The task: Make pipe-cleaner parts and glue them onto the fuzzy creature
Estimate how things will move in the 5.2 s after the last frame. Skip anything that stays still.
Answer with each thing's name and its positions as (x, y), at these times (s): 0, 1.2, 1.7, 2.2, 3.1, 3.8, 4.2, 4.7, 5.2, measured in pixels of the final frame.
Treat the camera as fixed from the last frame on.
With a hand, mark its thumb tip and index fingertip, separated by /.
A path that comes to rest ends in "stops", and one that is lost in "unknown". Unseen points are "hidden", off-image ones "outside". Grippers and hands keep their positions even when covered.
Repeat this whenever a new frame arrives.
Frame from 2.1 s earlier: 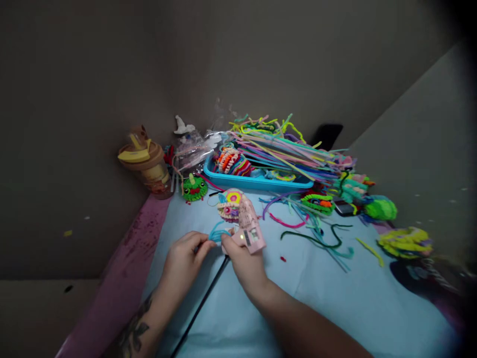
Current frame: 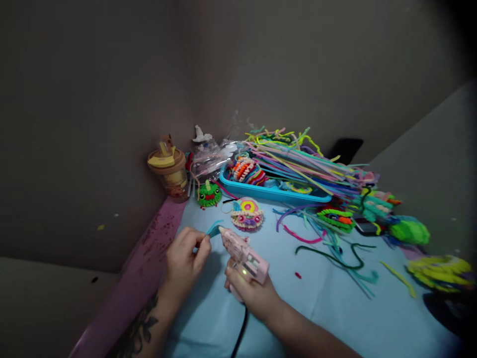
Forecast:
pink hot glue gun: (245, 262) (244, 260) (193, 245) (173, 242) stops
light blue pipe-cleaner piece: (213, 230) (208, 226) (139, 212) (247, 222) (286, 232) stops
left hand: (206, 238)/(207, 247) (197, 235)/(200, 239) (123, 229)/(129, 237) (237, 228)/(238, 243) (275, 229)/(272, 238) (276, 232)/(273, 240) (276, 232)/(272, 241) (276, 232)/(274, 242) (277, 231)/(276, 240)
right hand: (225, 268)/(229, 280) (223, 273)/(226, 275) (182, 277)/(184, 256) (232, 232)/(230, 235) (297, 236)/(296, 220) (299, 238)/(297, 230) (300, 236)/(300, 233) (299, 236)/(300, 235) (304, 236)/(301, 236)

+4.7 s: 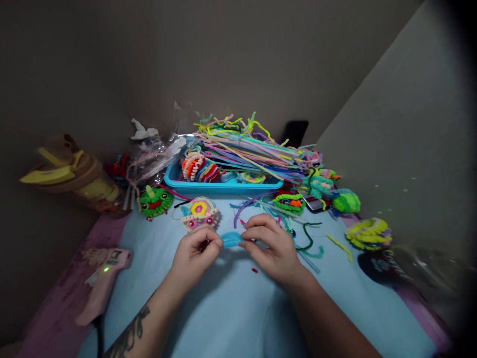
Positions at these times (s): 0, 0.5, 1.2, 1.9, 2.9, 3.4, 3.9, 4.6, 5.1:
left hand: (220, 240)/(218, 251) (221, 239)/(222, 248) (222, 238)/(225, 243) (227, 237)/(226, 240) (227, 241)/(231, 233) (226, 242)/(230, 234) (218, 252)/(233, 246) (224, 247)/(234, 237) (224, 248)/(232, 238)
right hand: (243, 240)/(241, 240) (246, 240)/(240, 242) (247, 242)/(240, 242) (240, 232)/(242, 235) (241, 234)/(242, 237) (240, 234)/(241, 236) (244, 258)/(240, 252) (242, 236)/(241, 238) (241, 237)/(240, 239)

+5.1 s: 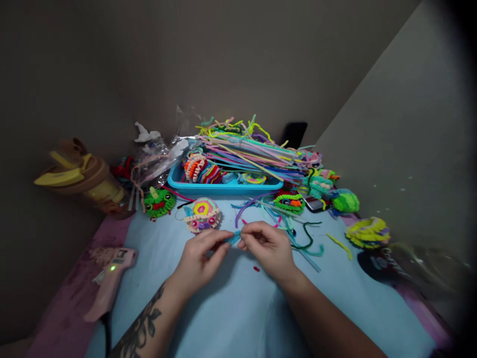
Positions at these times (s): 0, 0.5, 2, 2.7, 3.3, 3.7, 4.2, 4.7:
left hand: (226, 247)/(234, 236) (227, 243)/(228, 228) (232, 242)/(229, 244) (226, 237)/(224, 244) (224, 238)/(222, 243) (224, 238)/(219, 247) (223, 238)/(224, 242) (225, 242)/(223, 249)
right hand: (243, 235)/(242, 237) (244, 232)/(243, 233) (243, 226)/(245, 228) (243, 228)/(245, 231) (243, 232)/(238, 235) (242, 234)/(236, 237) (245, 247)/(239, 244) (248, 237)/(246, 239)

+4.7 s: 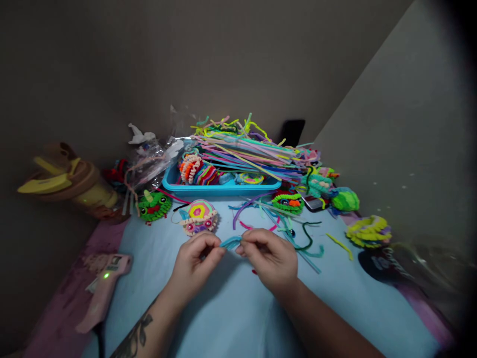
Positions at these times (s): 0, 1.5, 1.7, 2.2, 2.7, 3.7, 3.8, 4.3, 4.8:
left hand: (221, 247)/(219, 254) (227, 251)/(228, 240) (228, 251)/(228, 239) (227, 253)/(228, 241) (228, 251)/(228, 237) (227, 252)/(227, 239) (227, 250)/(225, 236) (227, 254)/(227, 244) (226, 248)/(225, 235)

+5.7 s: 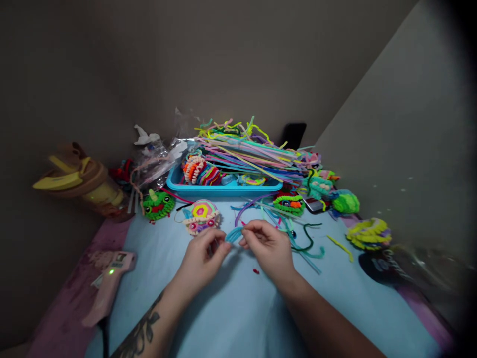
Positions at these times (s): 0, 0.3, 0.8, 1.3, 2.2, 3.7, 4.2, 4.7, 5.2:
light blue pipe-cleaner piece: (234, 235) (231, 236) (231, 242) (230, 242) (231, 236) (232, 242) (231, 235) (221, 202) (218, 204)
pink and yellow fuzzy creature: (202, 217) (202, 217) (202, 217) (202, 217) (202, 217) (202, 217) (202, 217) (202, 217) (210, 210)
left hand: (228, 243)/(227, 245) (230, 245)/(224, 259) (226, 244)/(229, 244) (228, 248)/(217, 263) (226, 244)/(221, 257) (224, 249)/(224, 258) (228, 243)/(223, 255) (214, 232)/(214, 230) (215, 217)/(213, 217)
right hand: (244, 230)/(244, 232) (242, 234)/(240, 238) (248, 253)/(235, 248) (244, 240)/(239, 244) (240, 234)/(240, 232) (245, 248)/(237, 245) (242, 235)/(239, 237) (230, 198)/(226, 202) (226, 199)/(221, 202)

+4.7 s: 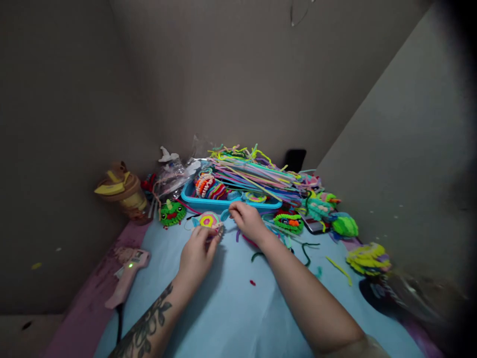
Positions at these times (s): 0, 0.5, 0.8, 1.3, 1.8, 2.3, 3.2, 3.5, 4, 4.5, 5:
light blue pipe-cleaner piece: (225, 214) (223, 215) (219, 222) (216, 226) (214, 228) (215, 231) (219, 233) (220, 231) (222, 226) stops
left hand: (217, 239)/(218, 238) (219, 227)/(218, 226) (211, 233)/(211, 235) (210, 235)/(210, 235) (208, 238)/(206, 226) (206, 243)/(196, 221) (210, 240)/(199, 222) (210, 239)/(199, 221) (213, 238)/(202, 223) stops
right hand: (233, 211)/(229, 214) (230, 211)/(226, 214) (225, 216)/(222, 219) (220, 221)/(216, 223) (220, 224)/(216, 227) (222, 228)/(218, 230) (226, 231)/(224, 234) (228, 231)/(226, 229) (224, 237)/(220, 238) stops

